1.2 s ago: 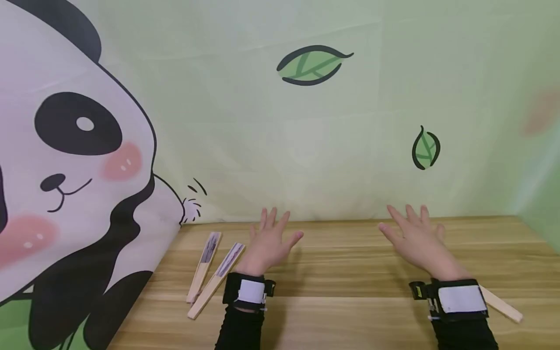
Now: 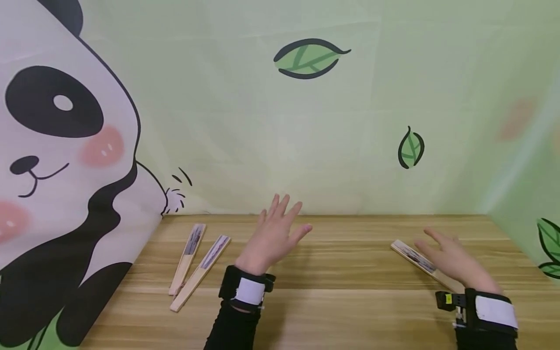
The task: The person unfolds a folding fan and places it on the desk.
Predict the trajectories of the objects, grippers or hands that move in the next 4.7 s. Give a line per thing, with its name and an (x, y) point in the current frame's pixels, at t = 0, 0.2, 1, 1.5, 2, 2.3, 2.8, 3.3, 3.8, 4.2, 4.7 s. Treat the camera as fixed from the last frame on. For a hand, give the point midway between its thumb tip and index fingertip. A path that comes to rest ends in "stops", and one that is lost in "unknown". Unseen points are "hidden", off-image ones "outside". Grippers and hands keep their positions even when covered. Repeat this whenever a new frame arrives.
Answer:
folding fan with birds and blossoms: (429, 267) (429, 267) (430, 270) (430, 271) (418, 255) (411, 244) (391, 234) (362, 228) (345, 223) (336, 222) (331, 220)
left hand: (301, 212) (304, 213) (319, 224) (351, 240) (370, 250) (371, 252) (370, 246) (337, 231) (332, 224) (325, 220) (321, 219)

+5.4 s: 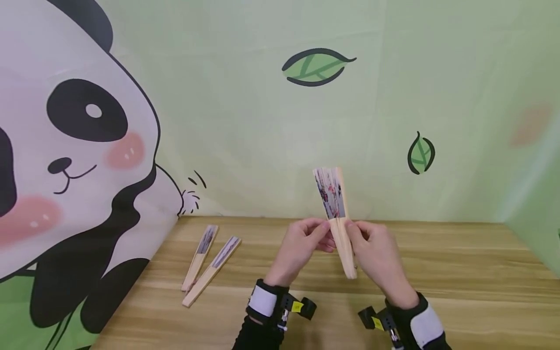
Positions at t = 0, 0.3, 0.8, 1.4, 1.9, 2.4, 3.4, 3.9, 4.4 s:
folding fan with birds and blossoms: (337, 221) (337, 220) (336, 219) (339, 213) (341, 214) (342, 212) (338, 204) (337, 200) (338, 198)
left hand: (326, 221) (325, 223) (323, 226) (322, 226) (323, 226) (322, 224) (312, 218) (309, 215) (307, 213)
right hand: (336, 221) (336, 220) (339, 219) (344, 219) (345, 221) (347, 219) (348, 217) (351, 215) (353, 213)

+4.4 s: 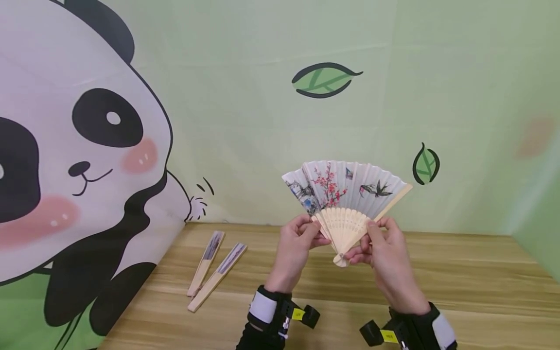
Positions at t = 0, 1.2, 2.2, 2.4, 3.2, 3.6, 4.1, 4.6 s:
folding fan with birds and blossoms: (345, 204) (347, 197) (347, 193) (348, 191) (351, 189) (351, 189) (355, 190) (360, 190)
left hand: (314, 219) (311, 214) (309, 213) (308, 212) (308, 211) (308, 209) (311, 209) (315, 212)
right hand: (360, 219) (364, 218) (370, 219) (371, 219) (377, 218) (378, 217) (384, 216) (390, 215)

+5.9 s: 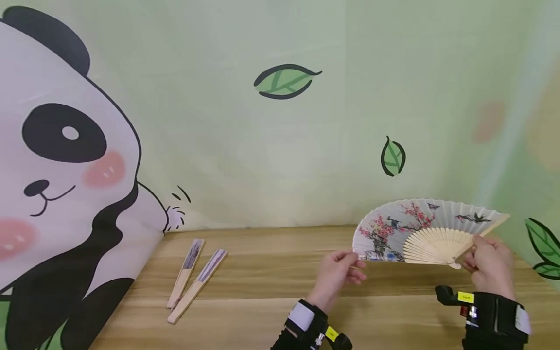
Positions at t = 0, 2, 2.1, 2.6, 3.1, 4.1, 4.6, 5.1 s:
folding fan with birds and blossoms: (429, 231) (443, 263) (442, 262) (438, 265) stops
left hand: (350, 248) (362, 256) (360, 253) (334, 236) (298, 236) (220, 258) (218, 277) (220, 278)

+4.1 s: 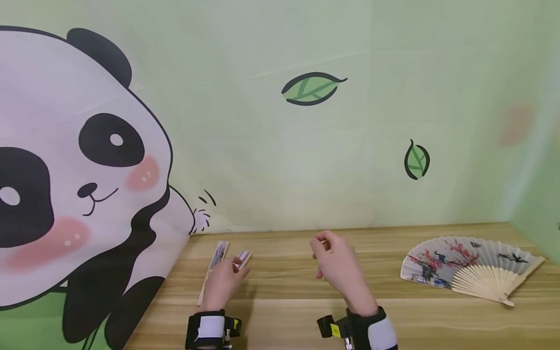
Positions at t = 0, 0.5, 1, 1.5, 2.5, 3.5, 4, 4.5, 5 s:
white folding fan with red flowers: (242, 262) (242, 262) (242, 262) (228, 274) (233, 283) (284, 261) (302, 257) (314, 249) (332, 239)
left hand: (246, 259) (244, 276) (246, 278) (235, 273) (239, 283) (300, 263) (307, 253) (318, 247) (329, 237)
right hand: (305, 235) (273, 249) (256, 271) (252, 284) (249, 292) (294, 259) (306, 254) (318, 246) (330, 237)

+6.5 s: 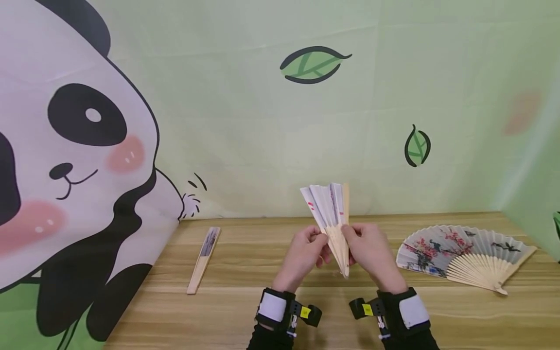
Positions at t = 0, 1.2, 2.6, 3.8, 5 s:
white folding fan with red flowers: (333, 225) (335, 216) (335, 212) (335, 206) (336, 200)
left hand: (322, 234) (318, 227) (315, 224) (313, 221) (307, 217)
right hand: (333, 227) (342, 219) (346, 216) (349, 214) (353, 213)

